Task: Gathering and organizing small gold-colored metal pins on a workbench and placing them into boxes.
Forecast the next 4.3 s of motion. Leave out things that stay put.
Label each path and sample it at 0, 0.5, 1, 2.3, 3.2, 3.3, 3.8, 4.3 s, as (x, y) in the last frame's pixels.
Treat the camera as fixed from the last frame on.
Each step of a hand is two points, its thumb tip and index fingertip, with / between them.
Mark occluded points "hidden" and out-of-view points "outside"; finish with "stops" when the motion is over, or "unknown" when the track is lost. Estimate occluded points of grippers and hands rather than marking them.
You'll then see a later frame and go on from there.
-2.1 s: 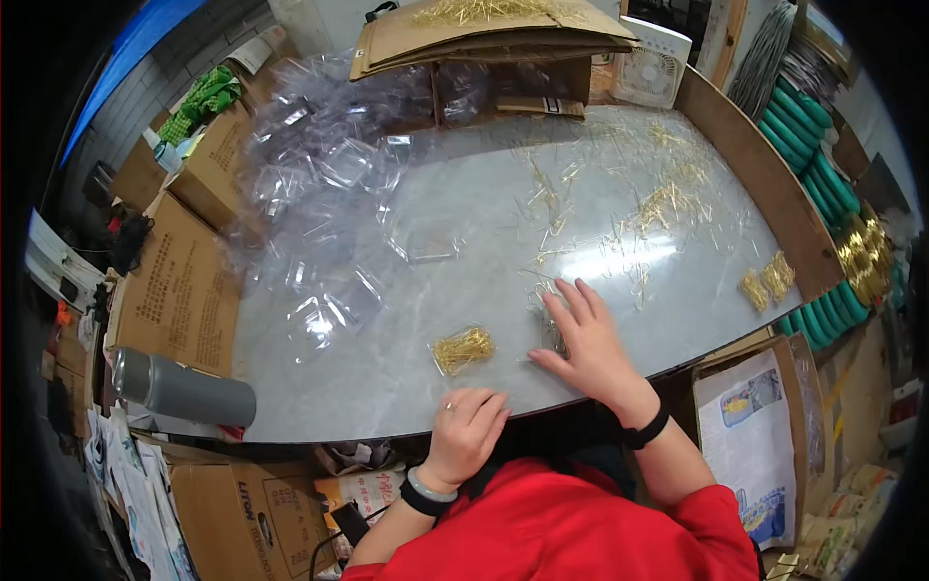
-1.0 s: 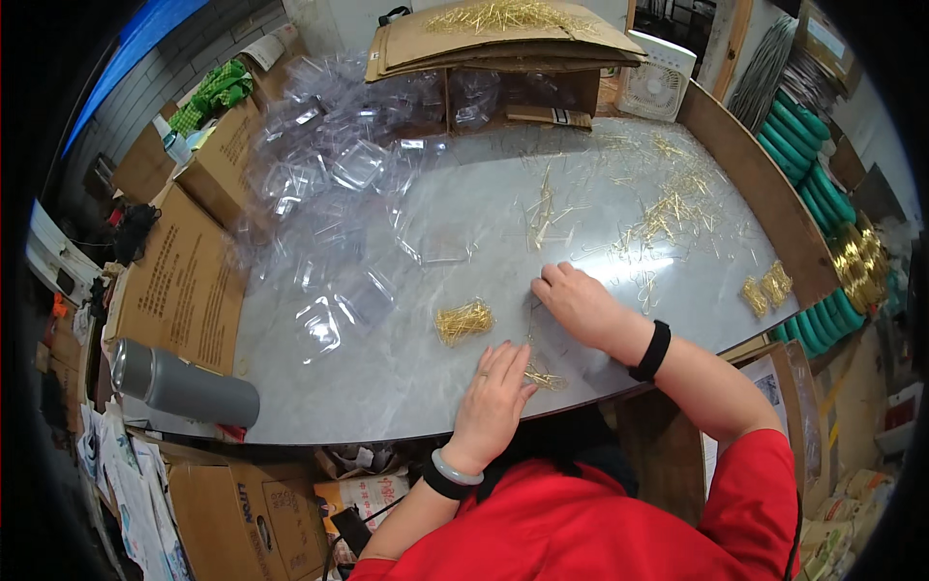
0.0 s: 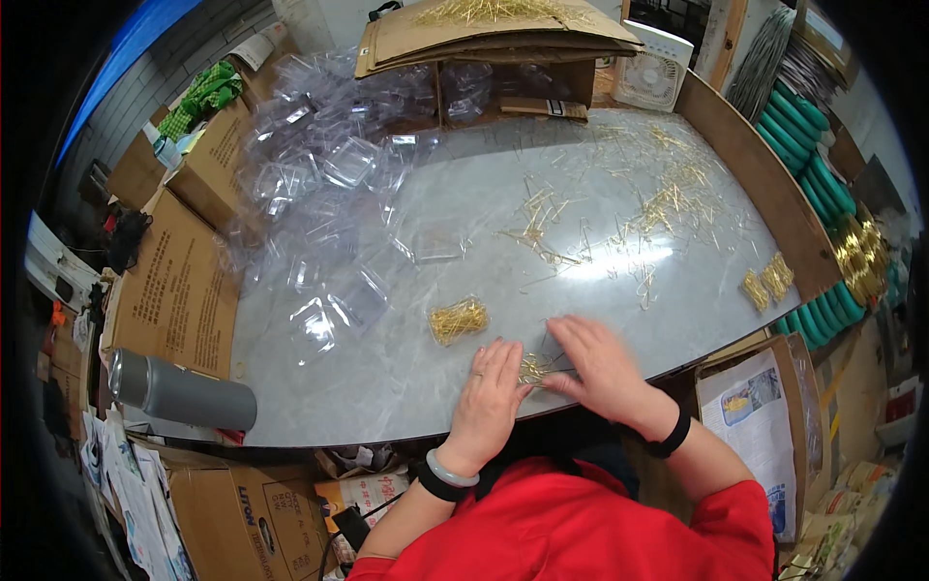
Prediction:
small bunch of gold pins: (533, 370) (534, 366) (500, 376) (514, 371) (501, 384) (501, 385) (510, 376) (528, 357)
left hand: (525, 387)/(517, 343) (529, 380)/(525, 345) (492, 402)/(472, 357) (502, 391)/(501, 349) (493, 400)/(494, 340) (490, 401)/(490, 341) (496, 394)/(502, 360) (432, 335)/(431, 341)
right hand: (556, 360)/(553, 328) (549, 381)/(535, 346) (522, 389)/(512, 354) (523, 388)/(509, 334) (511, 393)/(500, 366) (514, 392)/(504, 371) (522, 387)/(518, 373) (551, 365)/(551, 354)

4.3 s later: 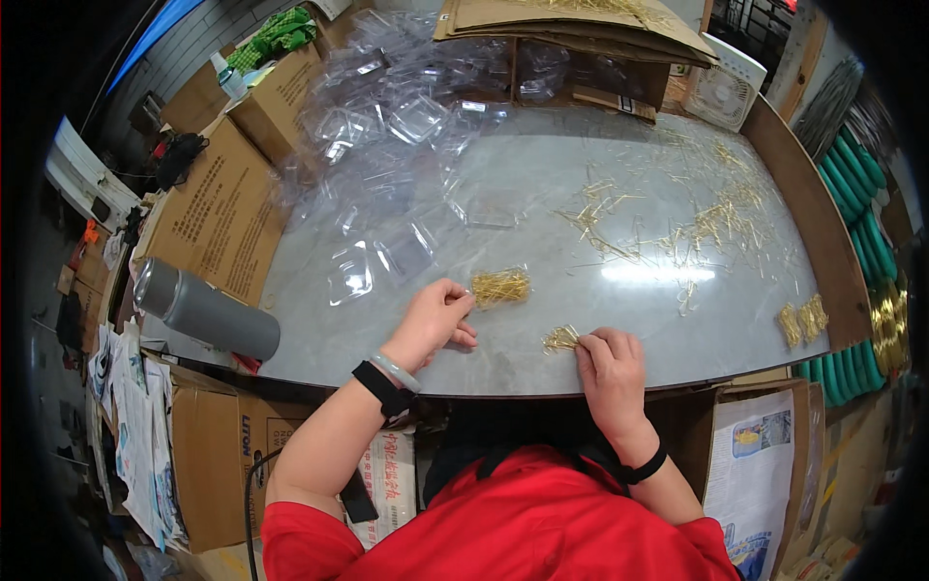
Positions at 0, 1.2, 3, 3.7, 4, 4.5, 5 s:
clear plastic box of gold pins: (499, 288) (539, 426) (540, 348) (558, 353) (566, 355) (572, 348) (572, 346)
left hand: (471, 298)/(469, 304) (509, 436)/(509, 441) (539, 361)/(532, 319) (539, 363)/(541, 323) (546, 364)/(549, 327) stops
right hand: (582, 352)/(584, 340) (563, 421)/(556, 408) (551, 351)/(551, 328) (560, 379)/(575, 334) (582, 358)/(595, 324) (566, 371)/(597, 329) (567, 377)/(598, 336)

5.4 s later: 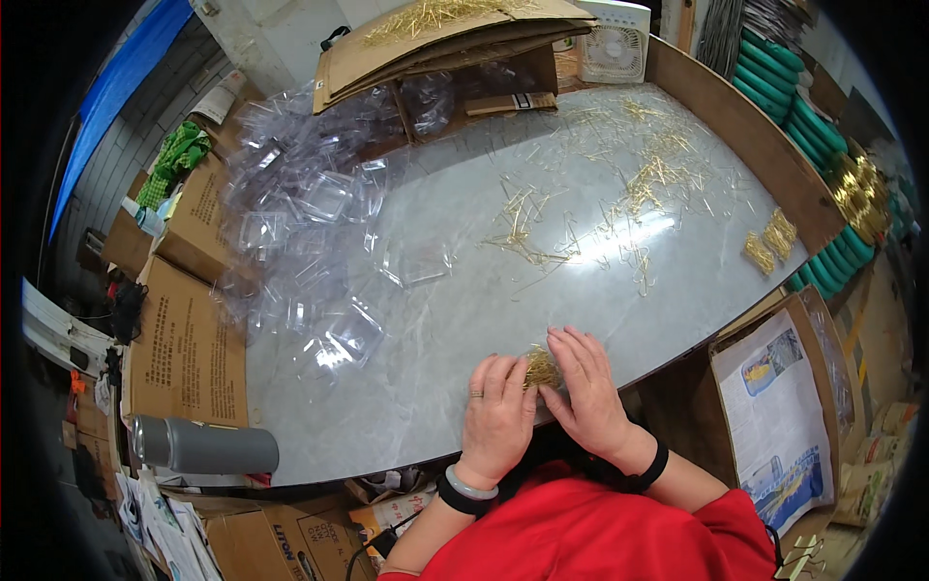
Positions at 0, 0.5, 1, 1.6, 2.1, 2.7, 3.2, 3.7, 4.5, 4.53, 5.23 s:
clear plastic box of gold pins: (540, 367) (527, 382) (545, 359) (552, 358) (547, 366) (546, 366) (549, 363) (537, 380) (731, 267) stops
left hand: (530, 390)/(524, 360) (511, 396)/(494, 344) (485, 399)/(478, 346) (561, 385)/(530, 332) (541, 379)/(532, 339) (540, 386)/(522, 339) (540, 380)/(530, 341) (541, 389)/(518, 345) stops
right hand: (546, 386)/(551, 338) (522, 423)/(533, 359) (533, 386)/(541, 338) (567, 388)/(555, 326) (549, 397)/(546, 339) (546, 388)/(546, 343) (553, 398)/(563, 331) (546, 395)/(538, 351) (720, 280)/(743, 257) (720, 278)/(743, 256) (767, 271)/(761, 280)

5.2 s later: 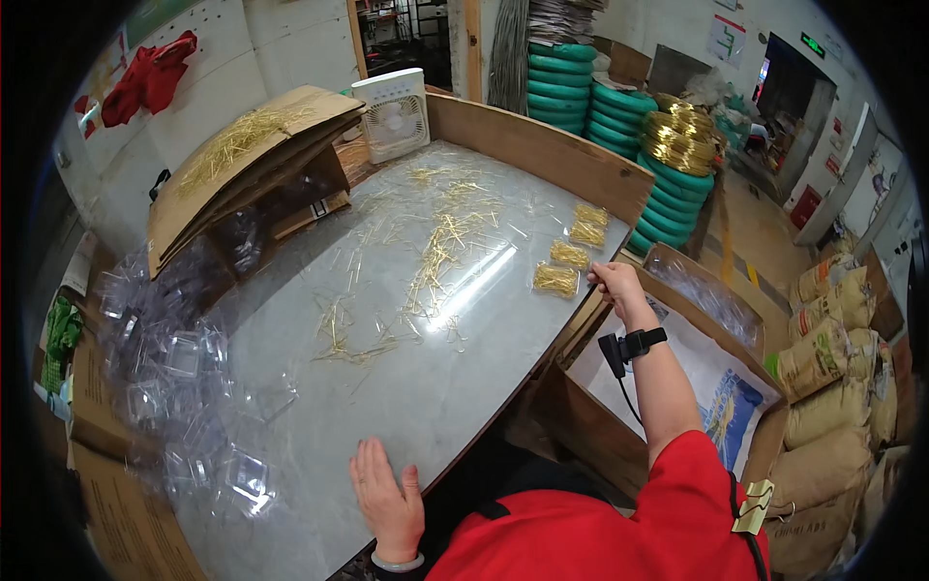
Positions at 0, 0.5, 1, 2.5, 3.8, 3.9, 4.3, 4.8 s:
clear plastic box of gold pins: (556, 280) (556, 280) (556, 280) (566, 297) (582, 366) (584, 357) stops
clear plastic box of gold pins: (569, 256) (569, 256) (569, 256) (588, 269) (599, 338) stops
right hand: (591, 263)/(589, 273) (552, 247)/(556, 238) (591, 255)/(589, 266) (584, 290)/(578, 299) (598, 383)/(600, 395) (613, 360)/(615, 371) (609, 232)/(609, 240) (605, 237)/(604, 244)

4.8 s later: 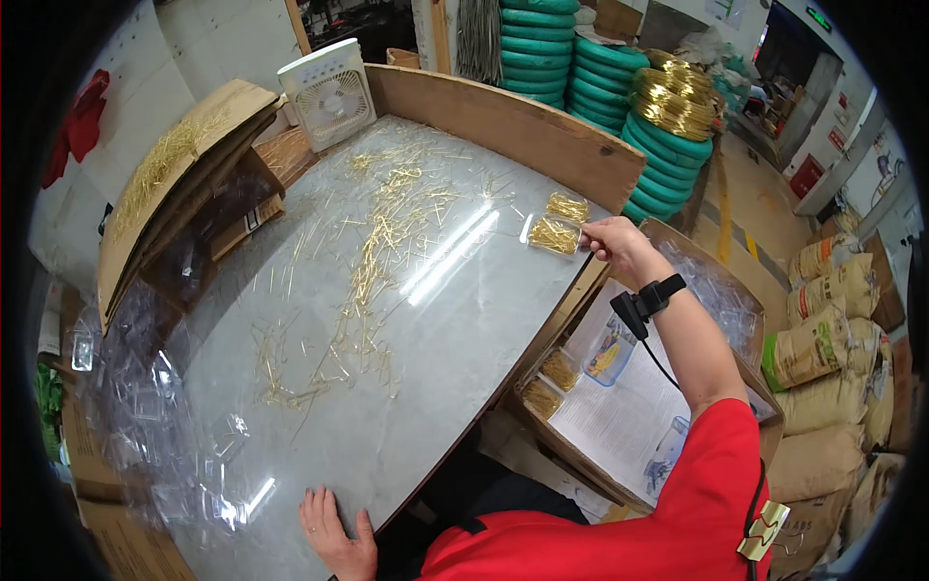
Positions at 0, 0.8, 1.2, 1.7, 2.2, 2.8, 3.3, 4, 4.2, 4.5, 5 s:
pair of clear plastic boxes of gold pins: (560, 224) (626, 269) (606, 323) (597, 326) (588, 332) (588, 332) (588, 332) (588, 332) (588, 332) (588, 332) hidden
large pile of loose gold pins: (370, 253) (370, 253) (370, 253) (370, 253) (370, 253) (370, 253) (376, 242) (303, 298) (300, 319) (300, 319) (311, 337)
right hand: (581, 225)/(579, 235) (640, 278)/(637, 289) (617, 331)/(615, 339) (608, 336)/(603, 346) (617, 318)/(621, 312) (462, 216)/(475, 177) (432, 250)/(432, 205) (308, 364)/(301, 306) (458, 211)/(486, 182) (447, 271)/(478, 225) (314, 251)/(324, 214)

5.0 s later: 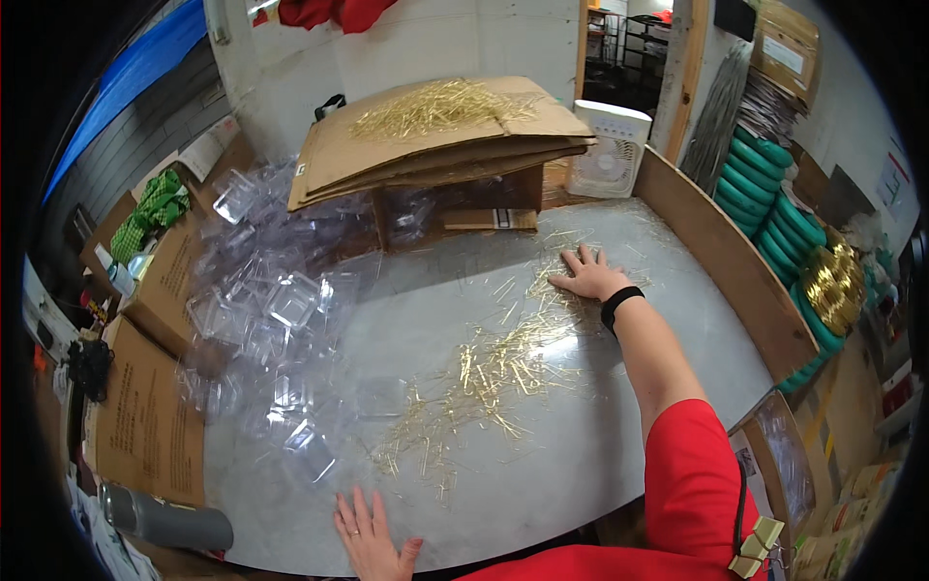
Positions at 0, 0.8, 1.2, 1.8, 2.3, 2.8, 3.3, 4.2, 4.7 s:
large pile of loose gold pins: (505, 353) (497, 367) (495, 412) (504, 421) (504, 421) (504, 421) (498, 428) (486, 397) (473, 416)
left hand: (423, 535)/(372, 493) (436, 531)/(387, 488) (447, 528)/(397, 488) (425, 549)/(414, 516) (460, 556)/(451, 527) (433, 540)/(419, 511) (453, 528)/(424, 485) (465, 519)/(437, 483) (466, 521)/(447, 485)
right hand: (548, 282)/(563, 253) (452, 442)/(443, 382) (460, 512)/(450, 456) (447, 522)/(433, 493) (461, 513)/(457, 489) (477, 510)/(461, 497) (493, 516)/(463, 501) (476, 441)/(448, 420) (475, 500)/(454, 478)

